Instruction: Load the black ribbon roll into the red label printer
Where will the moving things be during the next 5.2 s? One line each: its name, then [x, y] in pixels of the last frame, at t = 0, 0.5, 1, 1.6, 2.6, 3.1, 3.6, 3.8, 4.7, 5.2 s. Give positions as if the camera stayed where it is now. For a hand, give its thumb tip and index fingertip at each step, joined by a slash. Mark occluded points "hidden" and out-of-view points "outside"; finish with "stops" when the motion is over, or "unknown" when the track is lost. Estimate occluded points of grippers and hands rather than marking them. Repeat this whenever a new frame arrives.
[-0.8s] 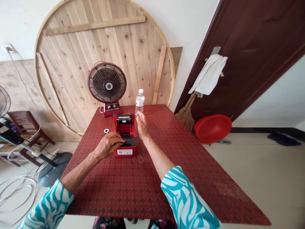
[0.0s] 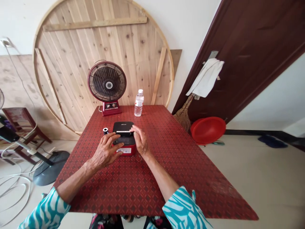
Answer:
left hand: [121, 151]/[124, 145] [120, 152]/[123, 144] [117, 142]/[118, 136] [107, 133]/[106, 139] [115, 138]/[109, 141] [115, 137]/[109, 138] [123, 125]/[126, 126] [123, 128]/[126, 130] [124, 133]/[126, 134] [127, 134]/[126, 132]
right hand: [135, 133]/[132, 127] [136, 139]/[130, 133] [134, 139]/[130, 132] [144, 137]/[141, 132] [142, 136]/[139, 134] [141, 136]/[139, 134] [139, 137]/[137, 133] stops

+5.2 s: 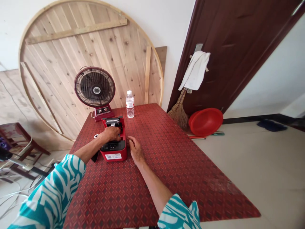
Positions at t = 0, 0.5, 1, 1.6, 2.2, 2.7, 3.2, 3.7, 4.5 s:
black ribbon roll: [115, 136] [115, 136] [97, 126] [91, 143] stops
black ribbon roll: [96, 138] [96, 138] [96, 138] [96, 138] [97, 141] [108, 133] [116, 136] [116, 139] [116, 142]
left hand: [119, 139]/[118, 137] [118, 140]/[119, 135] [99, 129]/[101, 123] [92, 140]/[94, 137] [97, 141]/[100, 135] [108, 135]/[109, 127] [117, 139]/[126, 129] [103, 138]/[104, 142] [112, 147]/[114, 143]

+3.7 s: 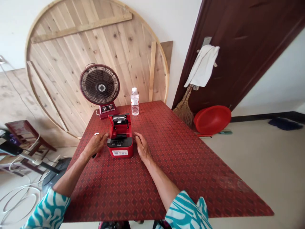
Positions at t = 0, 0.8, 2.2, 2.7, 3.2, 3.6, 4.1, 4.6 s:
left hand: [109, 135]/[110, 139] [118, 143]/[119, 140] [121, 159]/[123, 149] [117, 156]/[120, 146] [112, 146]/[115, 139] [109, 141]/[107, 145] [112, 142]/[107, 146] [113, 144]/[107, 146]
right hand: [136, 137]/[133, 133] [135, 138]/[132, 134] [130, 124]/[126, 119] [131, 141]/[125, 134] [131, 142]/[126, 134] [138, 133]/[136, 129] [136, 135]/[133, 132] [136, 136]/[133, 133]

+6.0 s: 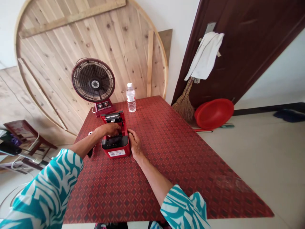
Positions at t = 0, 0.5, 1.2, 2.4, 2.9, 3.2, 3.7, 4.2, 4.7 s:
black ribbon roll: [91, 135] [91, 135] [91, 135] hidden [115, 133] [115, 134] [113, 137] [111, 136] [111, 136]
black ribbon roll: [115, 135] [116, 134] [101, 129] hidden [99, 131] stops
left hand: [116, 135]/[119, 136] [117, 136]/[120, 135] [100, 130]/[98, 128] unknown
right hand: [130, 133]/[127, 130] [129, 134]/[127, 130] [130, 134]/[128, 131] [129, 134]/[127, 130] [129, 134]/[127, 130] [129, 134]/[127, 130] [129, 134]/[127, 131] [129, 135]/[127, 131] [126, 109]/[124, 106]

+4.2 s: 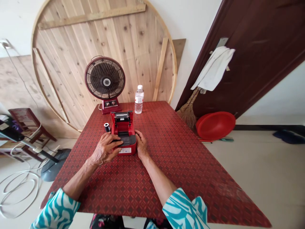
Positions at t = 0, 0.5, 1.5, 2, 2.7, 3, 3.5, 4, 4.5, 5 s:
left hand: [120, 148]/[123, 143] [119, 152]/[123, 144] [116, 149]/[117, 141] [106, 138]/[108, 132] [112, 137]/[112, 132] [112, 138]/[113, 132] [111, 139]/[113, 132] [112, 130]/[112, 127] [118, 129]/[123, 128] [125, 134]/[126, 134]
right hand: [136, 134]/[133, 131] [136, 109]/[134, 106] [136, 136]/[129, 130] [142, 134]/[137, 128] [140, 134]/[136, 130] stops

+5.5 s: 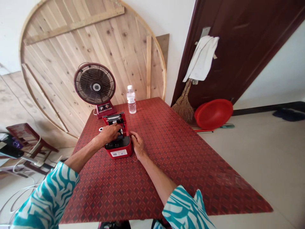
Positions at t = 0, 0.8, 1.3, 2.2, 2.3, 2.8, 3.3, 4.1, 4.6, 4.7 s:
black ribbon roll: [118, 132] [95, 141] [99, 148] [99, 148] [99, 148] [99, 148] [99, 148] [99, 148] [99, 148] hidden
black ribbon roll: [101, 130] [101, 130] [102, 133] [118, 132] [118, 133] [117, 135] [116, 138] [116, 136] hidden hidden
left hand: [118, 134]/[121, 131] [97, 140]/[97, 136] [104, 134]/[105, 133] [118, 134]/[120, 130] [117, 134]/[120, 130] [120, 135]/[122, 134] [118, 149]/[119, 142] [116, 150]/[118, 147] [115, 150]/[114, 142] [113, 149]/[111, 139]
right hand: [132, 135]/[129, 132] [132, 136]/[130, 133] [132, 136]/[130, 133] [132, 136]/[129, 133] [132, 136]/[129, 133] [132, 136]/[129, 133] [132, 137]/[129, 133] [126, 112]/[124, 110] [130, 137]/[124, 131] [130, 137]/[123, 132]

